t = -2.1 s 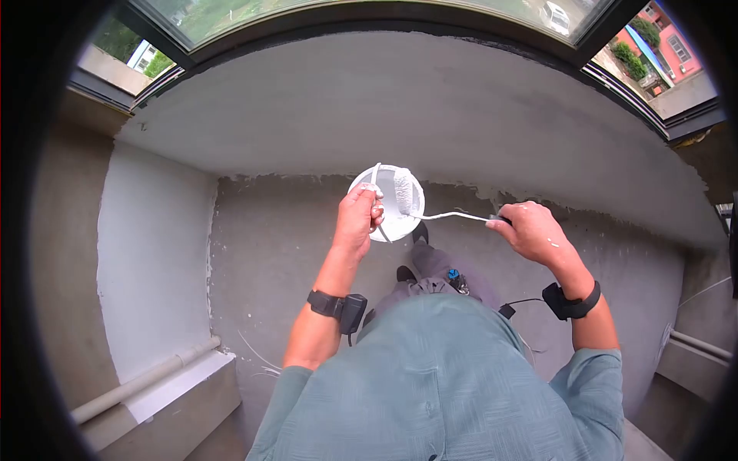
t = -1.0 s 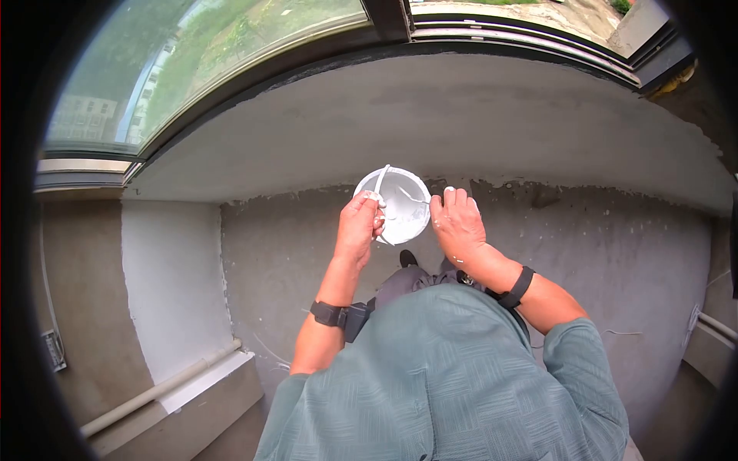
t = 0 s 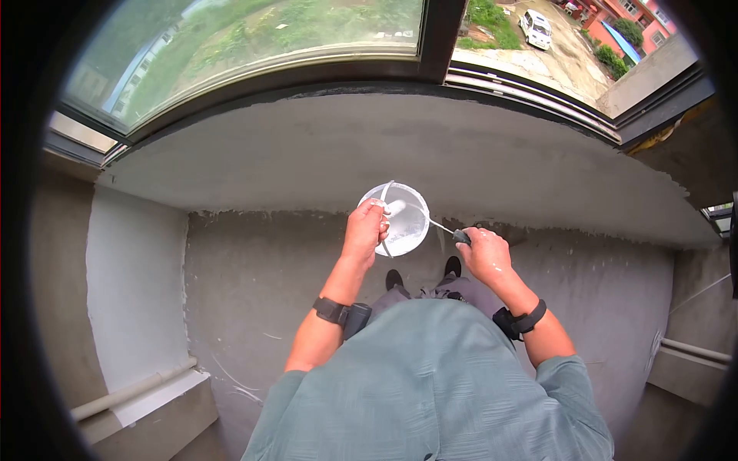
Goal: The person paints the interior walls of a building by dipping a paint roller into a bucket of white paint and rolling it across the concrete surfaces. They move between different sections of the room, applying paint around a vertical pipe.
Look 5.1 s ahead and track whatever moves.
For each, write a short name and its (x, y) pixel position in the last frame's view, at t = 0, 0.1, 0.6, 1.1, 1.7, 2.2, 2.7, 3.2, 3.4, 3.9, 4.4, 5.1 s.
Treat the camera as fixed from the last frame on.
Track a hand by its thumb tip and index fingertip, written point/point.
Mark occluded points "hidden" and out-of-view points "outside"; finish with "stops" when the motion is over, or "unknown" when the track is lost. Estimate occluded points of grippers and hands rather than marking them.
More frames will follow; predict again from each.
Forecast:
white paint bucket: (395, 219) (396, 217) (412, 204) (421, 226) (417, 236) (385, 246) (367, 257) (391, 245) (393, 246) (370, 266) (370, 258) (399, 239)
small paint roller: (431, 221) (432, 217) (484, 162) (549, 172) (569, 182) (481, 158) (436, 156) (546, 178) (534, 179) (433, 164) (472, 168) (539, 168)
left hand: (381, 205)/(386, 211) (382, 202)/(386, 208) (394, 190)/(399, 195) (398, 219)/(401, 221) (391, 233)/(397, 235) (360, 248)/(364, 251) (344, 256)/(348, 258) (366, 244)/(371, 247) (370, 248)/(375, 250) (350, 268)/(353, 269) (351, 259)/(355, 261) (378, 240)/(381, 242)
right hand: (461, 246)/(469, 236) (466, 241)/(473, 232) (516, 194)/(517, 190) (580, 196)/(575, 199) (592, 202)/(591, 210) (512, 173)/(512, 178) (463, 167)/(465, 171) (574, 199)/(570, 204) (559, 199)/(556, 203) (461, 177)/(464, 181) (500, 182)/(503, 189) (569, 190)/(567, 198)

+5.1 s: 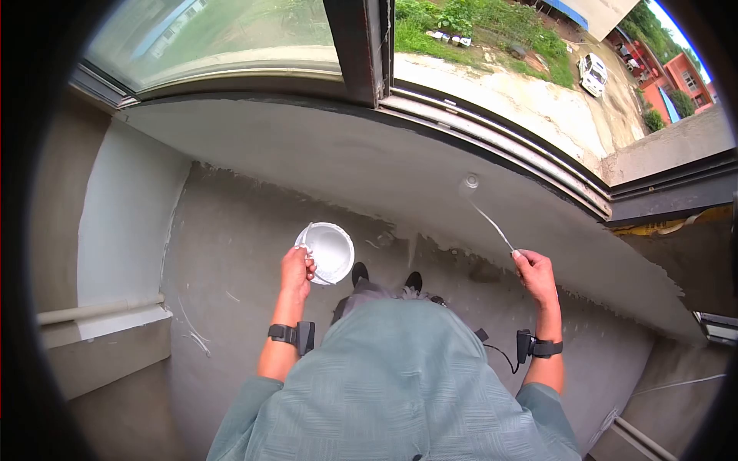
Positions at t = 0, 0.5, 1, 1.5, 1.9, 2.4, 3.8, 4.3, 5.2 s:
white paint bucket: (325, 252) (306, 257) (288, 261) (335, 252) (361, 253) (370, 257) (383, 263) (375, 265) (379, 260)
small paint roller: (489, 220) (373, 172) (367, 171) (524, 231) (599, 278) (554, 249) (515, 233) (579, 271) (607, 286)
right hand: (516, 254)/(512, 261) (400, 195)/(407, 210) (392, 190)/(399, 204) (550, 263)/(545, 268) (608, 307)/(602, 312) (572, 280)/(565, 287) (535, 264)/(529, 266) (592, 299)/(588, 304) (618, 315)/(614, 326)

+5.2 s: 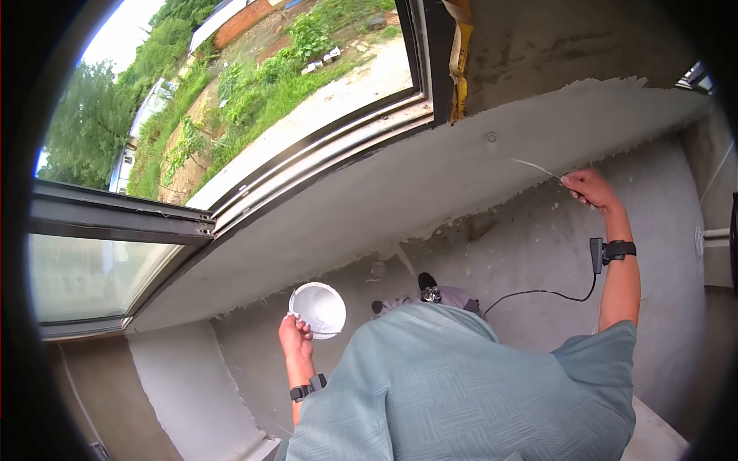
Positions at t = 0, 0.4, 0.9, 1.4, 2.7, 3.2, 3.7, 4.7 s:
white paint bucket: (317, 310) (324, 312) (321, 310) (318, 319) (309, 326) (296, 345) (281, 352) (280, 366)
small paint roller: (527, 164) (504, 174) (499, 176) (386, 215) (340, 232) (300, 252) (347, 239) (251, 270)
left hand: (292, 315)/(296, 317) (298, 313)/(301, 315) (297, 317)/(300, 320) (295, 325)/(299, 328) (288, 332)/(293, 335) (280, 354)/(283, 355) (272, 357)/(274, 358) (270, 371)/(272, 372)
right hand: (565, 179)/(572, 191) (541, 190)/(547, 201) (535, 194)/(538, 202) (430, 224)/(437, 231) (373, 240)/(380, 244) (321, 253)/(334, 256) (366, 251)/(373, 254) (264, 271)/(274, 274)

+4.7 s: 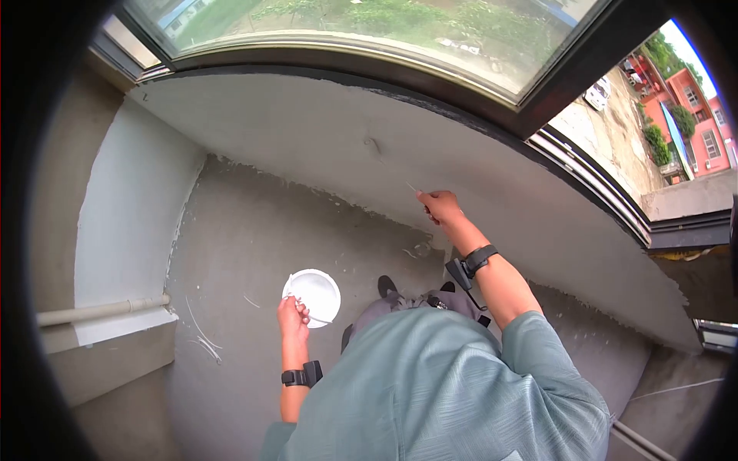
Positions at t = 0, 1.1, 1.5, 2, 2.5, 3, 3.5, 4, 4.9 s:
white paint bucket: (312, 297) (319, 290) (331, 277) (374, 264) (407, 268) (415, 274) (387, 282) (331, 294) (296, 309)
small paint roller: (400, 176) (402, 173) (464, 193) (566, 250) (622, 295) (621, 297) (560, 258) (482, 214) (345, 152)
left hand: (293, 295)/(296, 297) (296, 289)/(298, 291) (308, 268)/(310, 272) (349, 253)/(351, 256) (384, 258)/(388, 262) (393, 266)/(396, 270) (366, 277)/(370, 280) (315, 294)/(318, 294) (280, 317)/(284, 318)
right hand: (417, 194)/(426, 207) (416, 193)/(424, 202) (483, 223)/(484, 229) (576, 279)/(569, 283) (624, 320)/(618, 324) (611, 318)/(604, 317) (564, 288)/(558, 290) (498, 239)/(496, 247) (367, 170)/(372, 180)

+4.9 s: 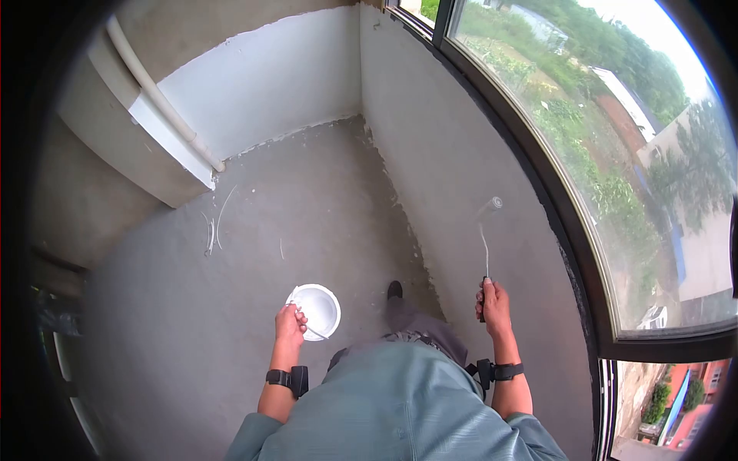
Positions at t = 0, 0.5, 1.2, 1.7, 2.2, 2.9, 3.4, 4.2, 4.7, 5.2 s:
white paint bucket: (314, 311) (316, 285) (354, 285) (352, 264) (352, 277) (367, 293) (373, 298) (371, 299) (349, 280) (335, 249)
small paint roller: (484, 249) (478, 196) (509, 226) (506, 218) (514, 234) (526, 259) (524, 239) (532, 323) (514, 248) (488, 175)
left hand: (294, 303)/(296, 308) (294, 283)/(298, 286) (335, 281)/(338, 285) (332, 260)/(335, 264) (335, 268)/(338, 272) (349, 286)/(353, 290) (355, 290)/(358, 294) (353, 293)/(356, 298) (333, 274)/(336, 279) (317, 245)/(320, 249)
right hand: (487, 280)/(481, 289) (478, 221)/(473, 230) (511, 251)/(506, 258) (508, 239)/(502, 246) (517, 254)/(511, 262) (529, 281)/(522, 288) (525, 259)/(520, 266) (532, 345)/(526, 349) (516, 265)/(510, 272) (490, 192)/(486, 200)

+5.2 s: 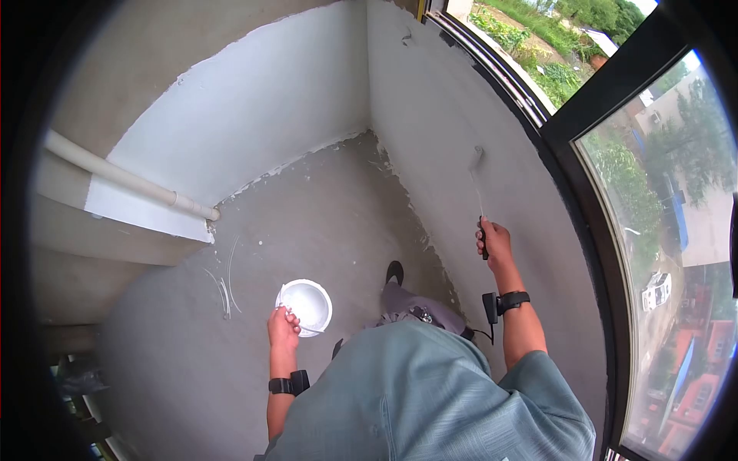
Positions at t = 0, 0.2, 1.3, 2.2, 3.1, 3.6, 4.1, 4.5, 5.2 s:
white paint bucket: (304, 308) (299, 287) (319, 167) (297, 162) (337, 143) (325, 155) (284, 155) (287, 139) (321, 134)
small paint roller: (479, 195) (463, 164) (498, 189) (418, 79) (497, 149) (477, 121) (391, 81) (317, 138) (339, 141)
left hand: (283, 305)/(287, 310) (277, 287)/(281, 291) (307, 160)/(307, 164) (285, 156)/(286, 159) (327, 135)/(327, 139) (316, 147)/(316, 152) (279, 149)/(281, 153) (282, 139)/(287, 142) (327, 128)/(328, 133)
right hand: (483, 218)/(479, 228) (468, 186)/(465, 196) (501, 217)/(503, 229) (421, 94)/(424, 107) (507, 176)/(503, 190) (487, 141)/(486, 155) (403, 90)/(407, 103) (342, 133)/(359, 140) (347, 153)/(350, 154)

